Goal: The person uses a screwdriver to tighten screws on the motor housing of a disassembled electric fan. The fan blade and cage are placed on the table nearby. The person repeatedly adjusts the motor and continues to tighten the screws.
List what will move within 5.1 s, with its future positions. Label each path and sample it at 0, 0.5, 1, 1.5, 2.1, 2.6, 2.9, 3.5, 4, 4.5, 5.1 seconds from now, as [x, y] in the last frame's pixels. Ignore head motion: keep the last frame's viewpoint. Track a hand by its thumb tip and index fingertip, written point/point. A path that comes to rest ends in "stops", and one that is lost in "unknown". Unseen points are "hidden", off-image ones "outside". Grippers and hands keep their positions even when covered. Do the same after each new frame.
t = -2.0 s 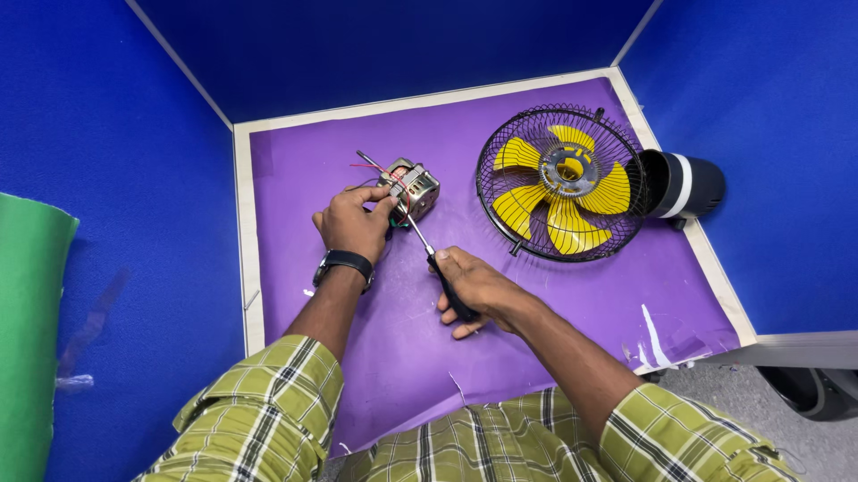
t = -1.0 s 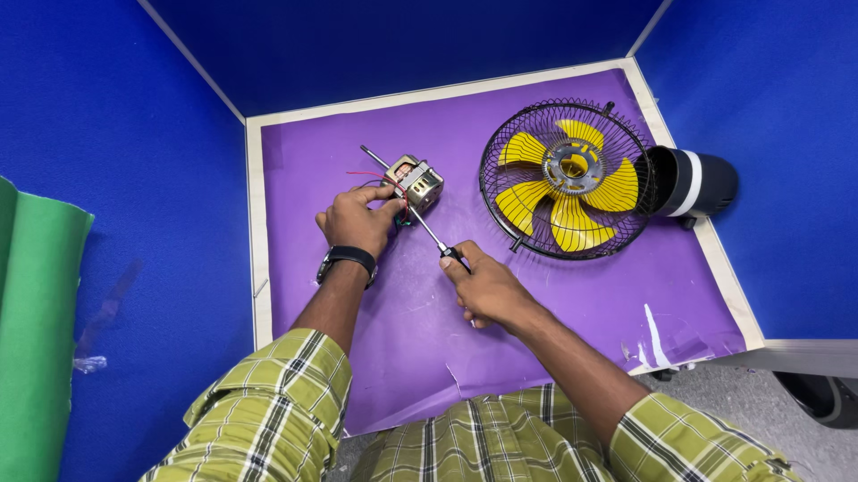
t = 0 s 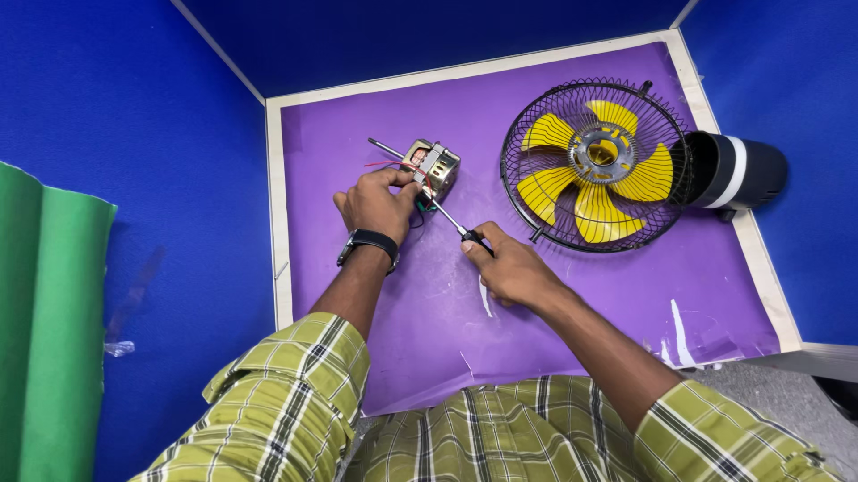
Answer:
black-handled screwdriver: [469, 237] [465, 236] [473, 233] [472, 231] [476, 229] [479, 224] [476, 216] [474, 210] stops
right hand: [466, 247]/[470, 247] [460, 246]/[467, 250] [469, 243]/[472, 244] [467, 240]/[471, 242] [474, 240]/[477, 242] [478, 233]/[484, 239] [470, 232]/[491, 220] [471, 227]/[482, 217] [470, 223]/[479, 211] stops

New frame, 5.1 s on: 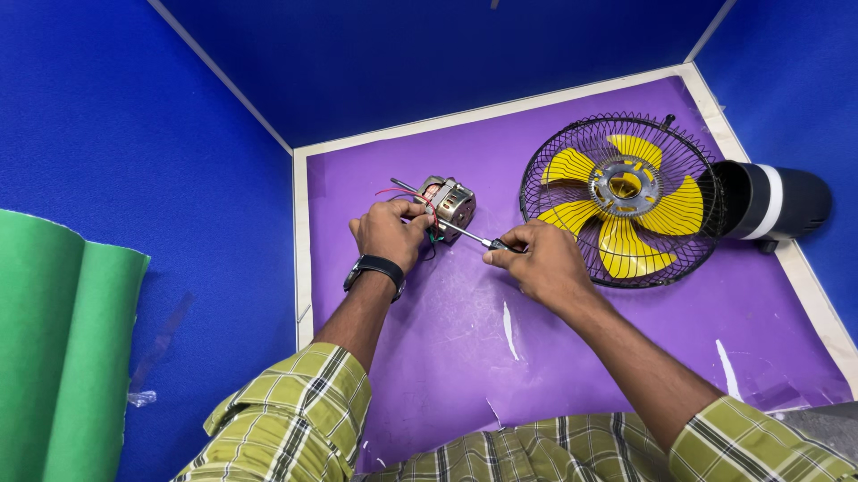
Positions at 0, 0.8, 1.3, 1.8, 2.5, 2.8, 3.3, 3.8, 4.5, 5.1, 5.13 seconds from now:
black-handled screwdriver: [493, 245] [490, 251] [487, 256] [479, 259] [478, 258] [483, 253] [475, 264] [486, 249] [481, 260] [491, 236] [490, 236]
left hand: [431, 217]/[428, 216] [432, 217]/[429, 216] [453, 221]/[423, 208] [447, 215]/[424, 207] [427, 206]/[424, 210] [429, 206]/[426, 209] [429, 207]/[425, 208] [426, 208]/[424, 210] [429, 213]/[426, 209] stops
right hand: [485, 260]/[501, 255] [482, 269]/[502, 264] [488, 274]/[495, 269] [505, 267]/[496, 289] [498, 277]/[494, 287] [496, 273]/[505, 278] [489, 298]/[492, 290] [493, 277]/[510, 262] [499, 267]/[487, 281] [494, 249]/[504, 253] [493, 248]/[504, 253]

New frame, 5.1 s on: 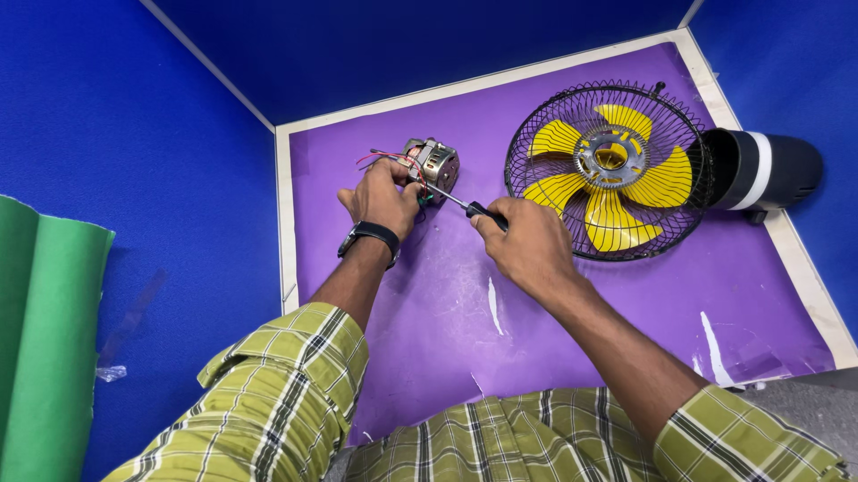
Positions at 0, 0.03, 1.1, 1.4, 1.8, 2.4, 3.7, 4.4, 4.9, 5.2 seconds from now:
metal fan motor with wires: [430, 167] [430, 167] [430, 167] [431, 167] [430, 167] [433, 167] [432, 166] [431, 163] [420, 148] [424, 146]
left hand: [418, 188]/[407, 177] [418, 189]/[406, 177] [410, 184]/[404, 175] [411, 185]/[404, 179] [411, 184]/[405, 180] [411, 184]/[403, 169] [411, 185]/[406, 177] [409, 184]/[403, 172] [423, 172]/[417, 175] [429, 144]/[399, 134]
right hand: [476, 222]/[488, 226] [476, 221]/[487, 226] [472, 220]/[488, 210] [472, 215]/[487, 210] [467, 207]/[479, 233] [463, 231]/[482, 217] [454, 232]/[472, 228] [448, 220]/[470, 219] [454, 202]/[473, 211] [453, 209]/[473, 218]

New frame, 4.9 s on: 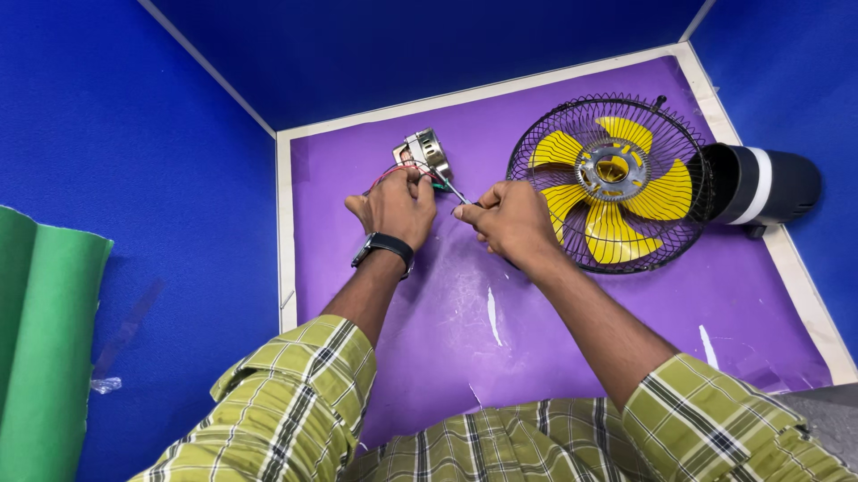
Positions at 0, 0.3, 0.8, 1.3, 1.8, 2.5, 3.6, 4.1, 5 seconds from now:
black-handled screwdriver: [469, 205] [470, 211] [490, 239] [496, 229] [487, 236] [478, 233] [498, 271] [499, 274] [488, 219]
metal fan motor with wires: [424, 158] [428, 156] [430, 155] [436, 202] [432, 225] [432, 225] [439, 228] [441, 228] [432, 250]
left hand: [426, 182]/[421, 185] [433, 154]/[404, 144] [463, 172]/[414, 148] [448, 223]/[419, 182] [442, 261]/[409, 205] [419, 236]/[403, 196] [441, 212]/[445, 205] [445, 213]/[448, 207] [400, 266]/[411, 256]
right hand: [457, 212]/[476, 222] [456, 219]/[476, 228] [481, 253]/[498, 256] [488, 243]/[501, 234] [486, 256]/[493, 239] [479, 254]/[483, 238] [498, 288]/[496, 275] [500, 291]/[498, 276] [474, 226]/[480, 222]

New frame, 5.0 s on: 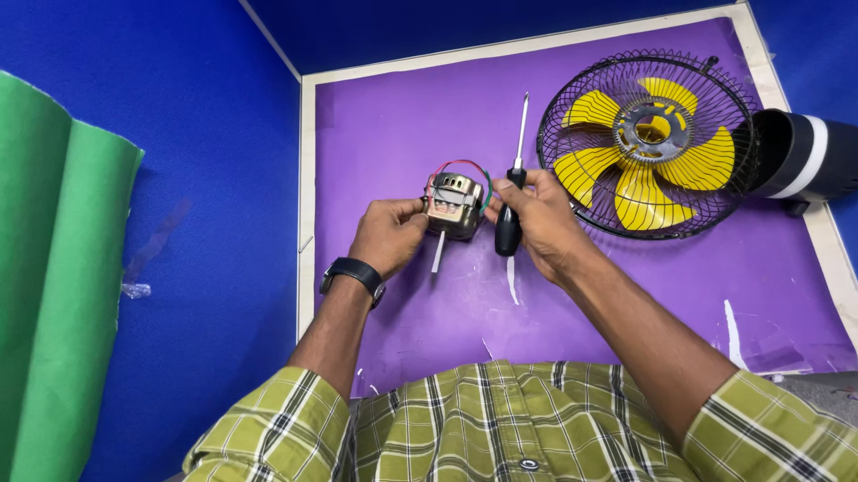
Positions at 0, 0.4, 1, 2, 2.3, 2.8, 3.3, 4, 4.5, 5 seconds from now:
black-handled screwdriver: [516, 175] [499, 139] [551, 242] [536, 240] [527, 239] [514, 235] [505, 239] [498, 239] stops
metal fan motor with wires: [454, 205] [464, 207] [483, 190] [491, 188] [491, 187] [485, 187] stops
left hand: [421, 219]/[433, 210] [449, 229]/[421, 220] [466, 184]/[458, 171] [476, 180]/[469, 166] [475, 177]/[473, 164] [464, 174]/[459, 157] stops
right hand: [501, 181]/[506, 179] [485, 153]/[496, 135] [546, 263]/[553, 232] [530, 253]/[536, 243] [533, 241]/[521, 262] [544, 263]/[533, 275] [524, 312]/[525, 281] [513, 311]/[518, 300] [523, 288]/[508, 292] [539, 291]/[518, 295]

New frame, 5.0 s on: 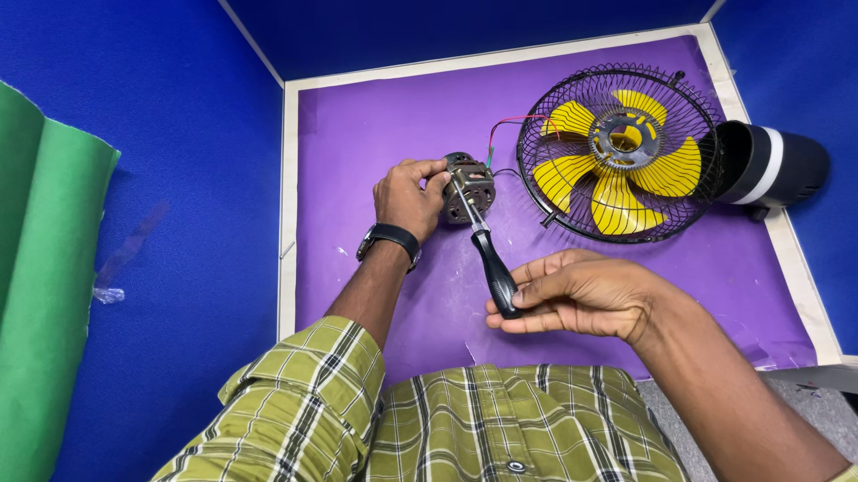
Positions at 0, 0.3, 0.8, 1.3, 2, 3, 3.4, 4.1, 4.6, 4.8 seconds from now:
black-handled screwdriver: [480, 238] [486, 234] [481, 239] [479, 245] [477, 245] [474, 250] [472, 250] [466, 249] stops
left hand: [444, 177]/[443, 164] [443, 178]/[442, 164] [439, 181]/[438, 167] [436, 184]/[434, 172] stops
right hand: [520, 292]/[500, 295] [508, 280]/[498, 284] [508, 293]/[496, 291] [518, 279]/[498, 287] [494, 284]/[502, 281] [481, 296]/[495, 280] [465, 298]/[497, 274] [481, 274]/[481, 290] [466, 311]/[496, 282] [468, 306]/[481, 294]

